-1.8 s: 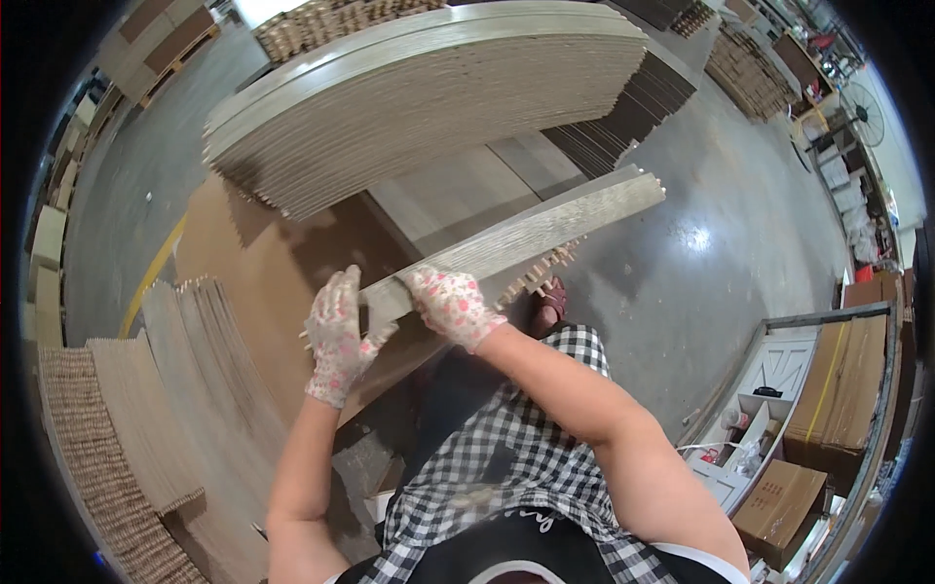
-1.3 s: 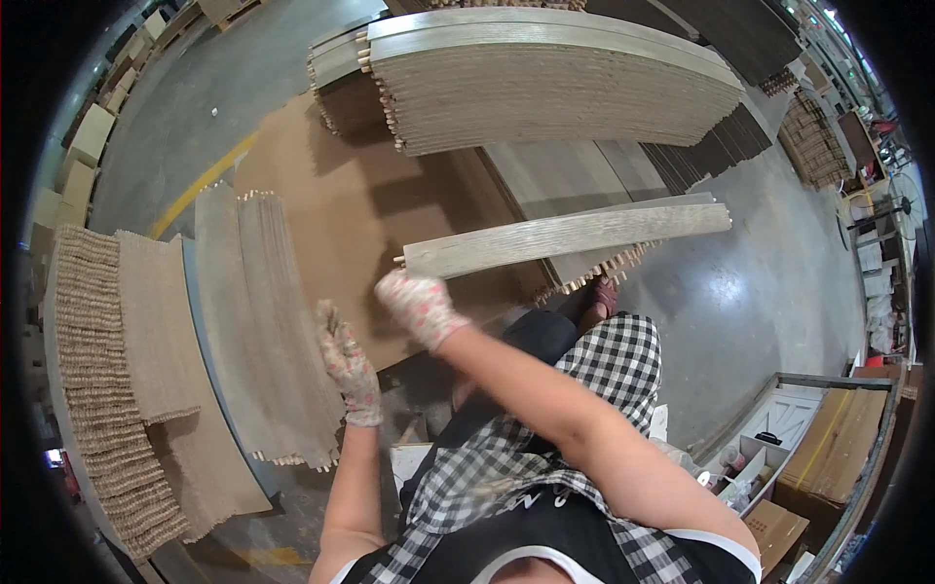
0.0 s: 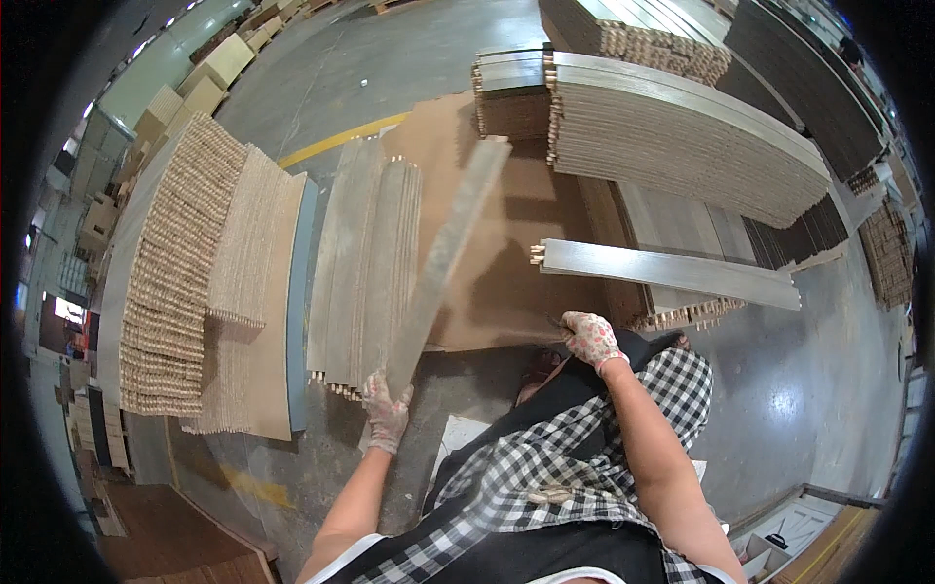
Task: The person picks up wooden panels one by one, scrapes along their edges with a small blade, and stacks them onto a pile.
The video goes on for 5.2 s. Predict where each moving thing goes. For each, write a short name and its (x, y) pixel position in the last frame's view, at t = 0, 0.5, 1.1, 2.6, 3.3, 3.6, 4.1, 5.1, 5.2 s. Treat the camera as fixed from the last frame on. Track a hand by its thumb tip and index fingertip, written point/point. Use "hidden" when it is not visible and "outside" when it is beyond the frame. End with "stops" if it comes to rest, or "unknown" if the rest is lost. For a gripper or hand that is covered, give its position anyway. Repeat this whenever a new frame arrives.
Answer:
small metal blade: (557, 323) (571, 324) hidden (672, 290) (672, 270) (654, 247) (707, 263) hidden hidden
grey wooden panel with dowels: (443, 263) (387, 255) stops
grey wooden panel with dowels: (679, 272) (679, 272) (681, 276) (702, 286) (706, 273) (710, 273) (709, 269) (678, 267) (673, 270)
left hand: (409, 388)/(382, 363) (380, 329)/(367, 311) (540, 272)/(537, 242) (568, 275)/(586, 235) (563, 279)/(587, 257) (559, 284)/(584, 246) (555, 287)/(575, 250) (506, 258)/(500, 242) (517, 264)/(509, 243)
right hand: (565, 334)/(565, 327) (576, 333)/(578, 328) (701, 292)/(702, 287) (664, 305)/(660, 310) (678, 285)/(673, 289) (662, 268)/(663, 263) (730, 285)/(729, 281) (720, 279)/(721, 275) (658, 274)/(657, 268)

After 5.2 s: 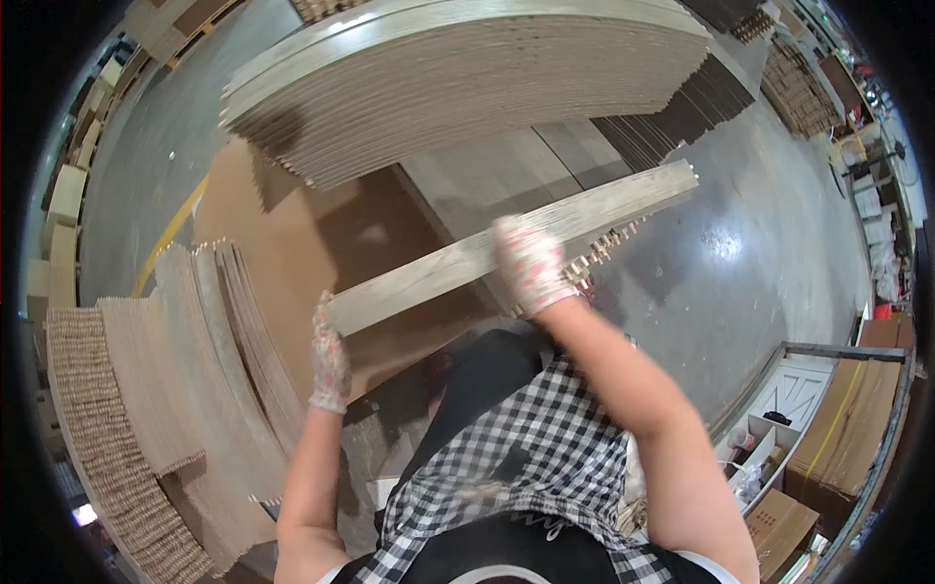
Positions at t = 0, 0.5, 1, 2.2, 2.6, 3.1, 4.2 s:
small metal blade: hidden hidden hidden (673, 238) (568, 262) (548, 272) (398, 269)
grey wooden panel with dowels: (519, 242) (510, 246) (488, 255) (492, 259) (354, 361) (241, 355) (238, 361)
left hand: (337, 319)/(324, 292) (317, 311)/(335, 290) (308, 318)/(340, 294) (459, 300)/(447, 248) (354, 449)/(324, 426) (276, 411)/(251, 410) (345, 307)/(329, 286)
right hand: (507, 245)/(503, 238) (466, 262)/(464, 257) (385, 304)/(383, 298) (669, 254)/(664, 250) (578, 282)/(578, 272) (558, 289)/(560, 282) (430, 283)/(425, 276)

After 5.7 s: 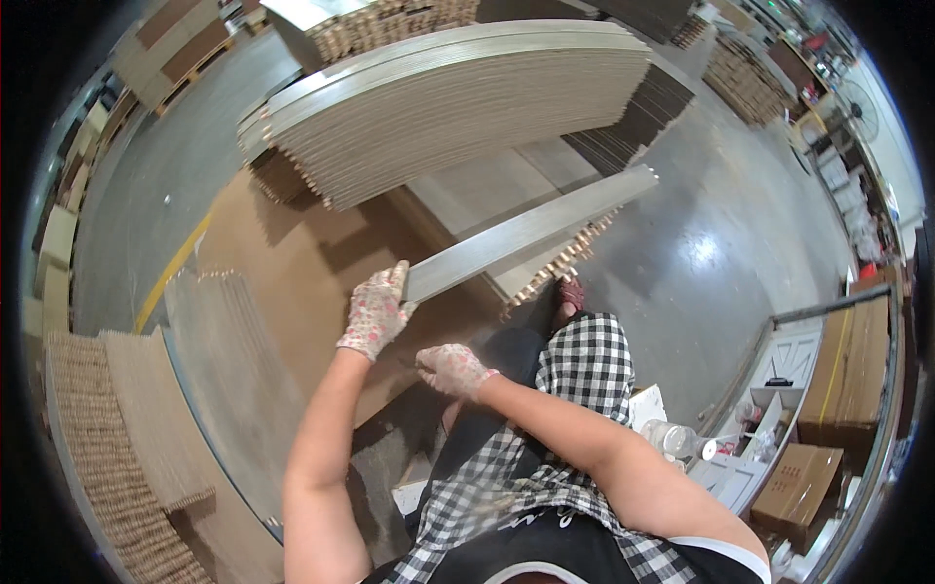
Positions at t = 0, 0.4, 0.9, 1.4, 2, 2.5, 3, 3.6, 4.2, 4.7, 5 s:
small metal blade: hidden hidden (480, 244) (561, 214) hidden hidden (631, 183) (558, 253) (524, 268) (521, 279) (514, 264)
grey wooden panel with dowels: (526, 229) (537, 227) (545, 229) (543, 231) (522, 238) (512, 242) (531, 236) (518, 238) (343, 387) (255, 386) (244, 374)
left hand: (408, 305)/(399, 260) (398, 302)/(398, 264) (410, 331)/(394, 284) (398, 330)/(390, 277) (413, 317)/(394, 267) (308, 358)/(282, 341) (418, 321)/(391, 273) (477, 284)/(468, 239) (368, 476)/(332, 460) (286, 436)/(267, 426) (321, 374)/(295, 355)
right hand: (426, 374)/(427, 369) (436, 373)/(436, 367) (511, 266)/(505, 256) (586, 230)/(582, 222) (545, 242)/(543, 231) (405, 334)/(399, 323) (634, 195)/(636, 191) (565, 273)/(565, 269) (534, 284)/(536, 278) (531, 296)/(533, 287) (520, 278)/(522, 274)

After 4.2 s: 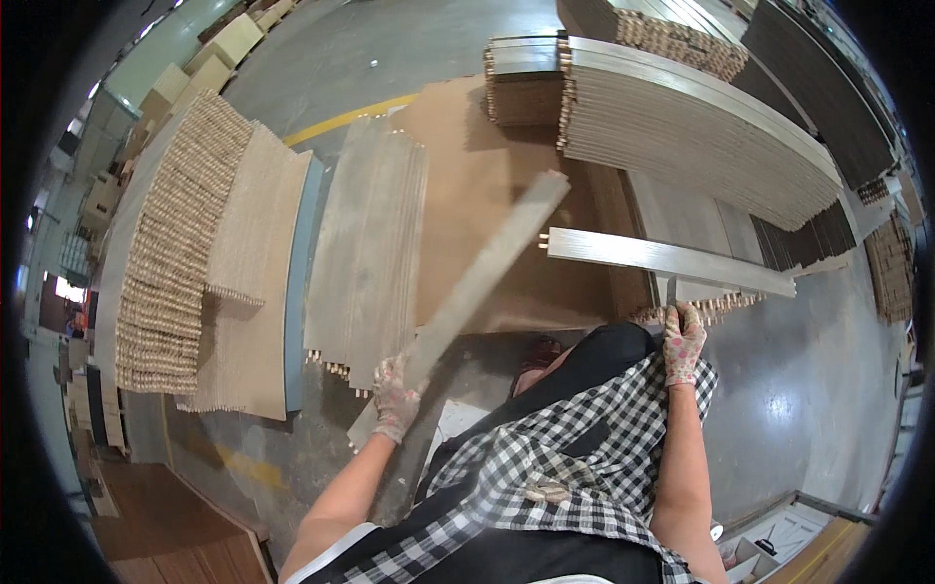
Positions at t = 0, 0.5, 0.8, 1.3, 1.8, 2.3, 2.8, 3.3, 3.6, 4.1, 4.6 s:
small metal blade: (671, 292) (661, 300) (666, 284) (745, 275) (656, 292) (532, 312) (648, 300) (640, 256) (790, 276) (805, 293) (788, 291)
grey wooden panel with dowels: (467, 292) (377, 246) (377, 234) stops
grey wooden panel with dowels: (679, 260) (679, 260) (679, 260) (679, 275) (671, 267) (683, 264) (702, 265) (704, 268) (707, 270) (704, 274) (690, 271)
left hand: (425, 380)/(406, 346) (372, 304)/(361, 285) (451, 271)/(443, 241) (541, 257)/(536, 241) (518, 225)/(510, 218) (531, 234)/(521, 201) (573, 284)/(584, 262) (571, 292)/(591, 248) (568, 292)/(587, 249) (550, 286)/(563, 241) (541, 255)/(517, 219)
right hand: (671, 310)/(674, 306) (661, 319)/(666, 313) (665, 297)/(667, 296) (752, 289)/(750, 284) (690, 277)/(691, 275) (544, 328)/(545, 322) (644, 312)/(642, 312) (654, 279)/(654, 275) (775, 281)/(774, 282) (800, 302)/(801, 304) (786, 302)/(789, 302)

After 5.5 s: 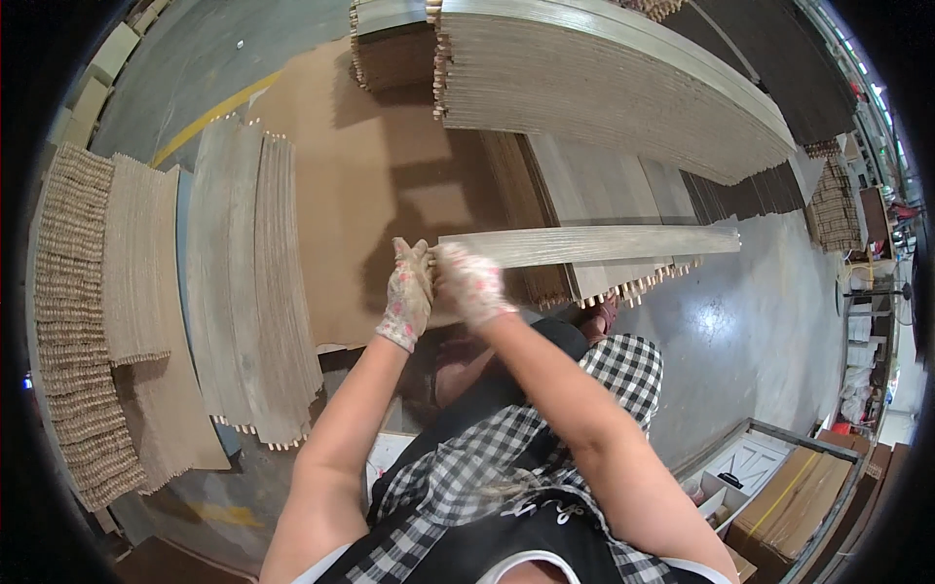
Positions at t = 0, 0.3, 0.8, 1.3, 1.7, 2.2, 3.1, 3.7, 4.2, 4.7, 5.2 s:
small metal blade: hidden hidden hidden (643, 290) (604, 268) (596, 286) (626, 281) (716, 202) (710, 187) (726, 223) (710, 263)
grey wooden panel with dowels: (599, 244) (589, 243) (609, 243) (577, 269) (347, 324) (237, 282) (249, 254) stops
stack of grey wooden panels: (614, 95) (614, 95) (614, 95) (614, 95) (614, 95) (614, 95) (614, 95) (614, 95) (609, 97) (625, 126) (626, 199)
left hand: (386, 244)/(416, 247) (385, 244)/(433, 245) (403, 250)/(422, 242) (495, 292)/(498, 254) (325, 437)/(290, 410) (276, 358)/(241, 344) (323, 224)/(329, 222) (369, 101)/(388, 103) (381, 94)/(398, 89) (380, 119)/(406, 109) (374, 167)/(397, 161)
right hand: (455, 268)/(454, 263) (511, 247)/(514, 245) (639, 248)/(638, 244) (638, 301)/(634, 302) (604, 286)/(603, 284) (595, 304)/(596, 299) (617, 291)/(611, 292) (710, 202)/(704, 201) (708, 183)/(706, 169) (721, 217)/(716, 206) (721, 259)/(719, 245)

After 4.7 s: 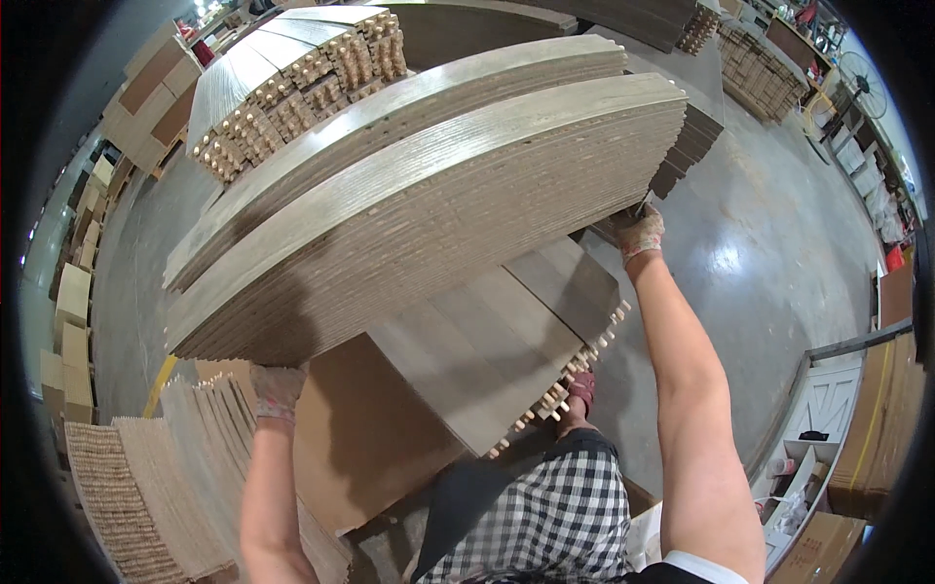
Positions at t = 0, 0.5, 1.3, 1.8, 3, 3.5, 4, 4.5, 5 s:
small metal blade: (646, 201) (652, 263) (681, 267) (451, 359) (456, 298) (623, 291) (738, 286) (355, 378) (620, 226)
stack of grey wooden panels: (435, 219) (470, 316) (477, 342) stops
grey wooden panel with dowels: hidden hidden (439, 283) (467, 258) (469, 275) (488, 260) (487, 230) (491, 257) (484, 291)
left hand: (255, 346)/(267, 324) (261, 406)/(279, 384) (248, 459)/(259, 443) (229, 481)/(198, 438) (311, 437)/(268, 413) (305, 453)/(261, 409) (298, 433)/(272, 376) (349, 451)/(296, 392) (346, 471)/(287, 409)
right hand: (635, 200)/(624, 191) (661, 250)/(650, 235) (680, 272)/(669, 267) (493, 384)/(493, 373) (538, 286)/(542, 285) (727, 197)/(726, 193) (741, 299)/(731, 308) (415, 390)/(410, 379) (683, 214)/(677, 206)

